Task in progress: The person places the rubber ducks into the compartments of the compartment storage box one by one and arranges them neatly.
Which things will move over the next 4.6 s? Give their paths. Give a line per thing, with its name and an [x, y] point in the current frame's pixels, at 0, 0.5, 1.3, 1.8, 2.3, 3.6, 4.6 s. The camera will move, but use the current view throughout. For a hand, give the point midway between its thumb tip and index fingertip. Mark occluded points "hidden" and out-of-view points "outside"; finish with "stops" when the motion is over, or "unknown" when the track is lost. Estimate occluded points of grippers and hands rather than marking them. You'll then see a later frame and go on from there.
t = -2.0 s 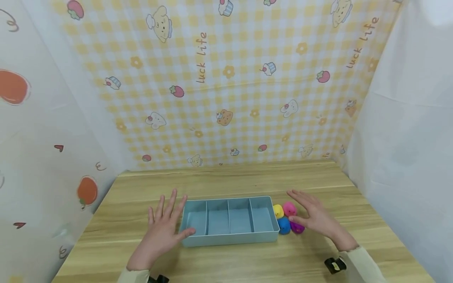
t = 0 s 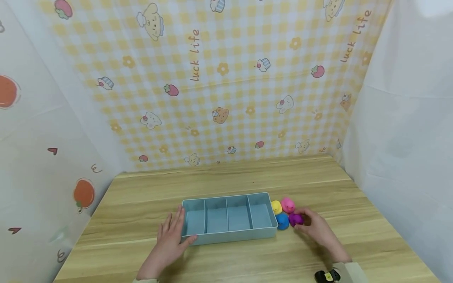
purple rubber duck: [296, 219] [292, 207] [265, 197] [244, 201] [221, 205] [189, 217] [193, 220]
right hand: [293, 222] [289, 209] [263, 198] [241, 203] [217, 206] [185, 220] [185, 224]

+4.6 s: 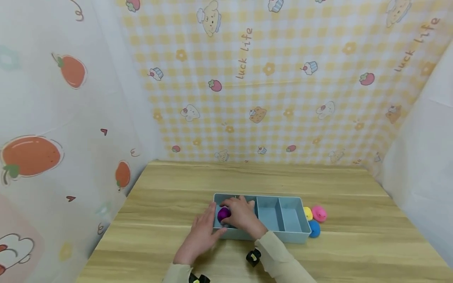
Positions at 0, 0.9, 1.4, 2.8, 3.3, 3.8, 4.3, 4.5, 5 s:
blue rubber duck: [314, 229] [314, 229] [314, 229] [314, 229] [315, 226] [317, 224] [322, 220] [324, 217] [314, 208]
right hand: [218, 217] [241, 207] [264, 205] [313, 225] [309, 228] [312, 227] [318, 221] [320, 216] [311, 207]

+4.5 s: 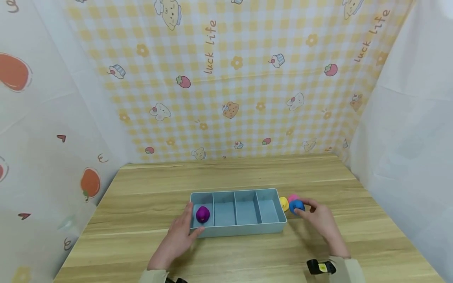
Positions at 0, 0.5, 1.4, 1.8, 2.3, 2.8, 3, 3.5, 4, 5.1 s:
blue rubber duck: [297, 207] [287, 199] [259, 196] [247, 199] [240, 200] [229, 203] [226, 204] [222, 208] [222, 214] [224, 215]
right hand: [294, 207] [285, 199] [256, 196] [244, 200] [236, 200] [224, 204] [222, 206] [219, 211] [218, 217] [219, 211]

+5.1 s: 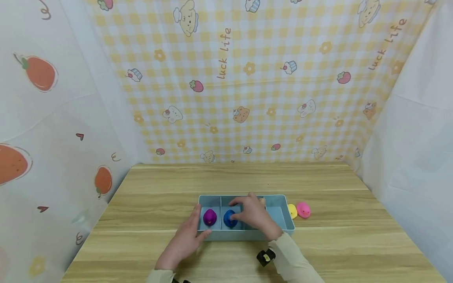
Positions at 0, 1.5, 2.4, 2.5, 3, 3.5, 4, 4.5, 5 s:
pink rubber duck: [303, 210] [303, 210] [303, 210] [303, 210] [304, 208] [305, 208] [305, 207] [302, 201] [287, 201]
right hand: [227, 214] [278, 203] [299, 205] [300, 206] [301, 209] [303, 212] [303, 208] [301, 201] [285, 201]

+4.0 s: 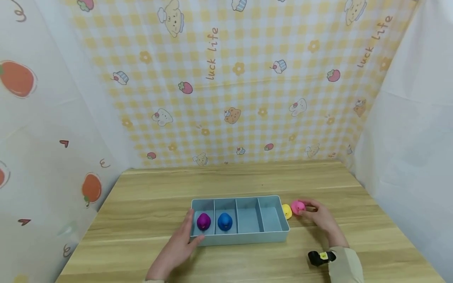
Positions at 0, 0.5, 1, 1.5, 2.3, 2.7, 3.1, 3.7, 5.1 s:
pink rubber duck: [298, 208] [295, 201] [279, 202] [262, 205] [248, 214] [245, 219] stops
right hand: [297, 208] [295, 201] [278, 202] [261, 207] [245, 217] [243, 221] [242, 221] [242, 220] [285, 207]

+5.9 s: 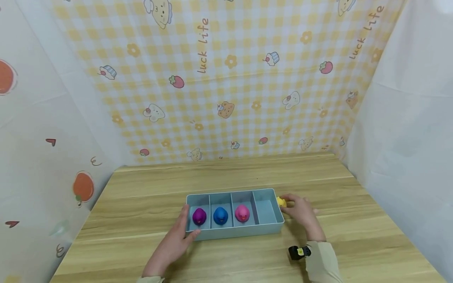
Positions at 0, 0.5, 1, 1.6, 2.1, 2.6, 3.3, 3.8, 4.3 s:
yellow rubber duck: [282, 203] [281, 202] [282, 203] [285, 195] [271, 200] [265, 209] stops
right hand: [280, 204] [278, 205] [279, 204] [284, 196] [269, 202] [262, 211] [261, 214] [259, 208] [262, 204]

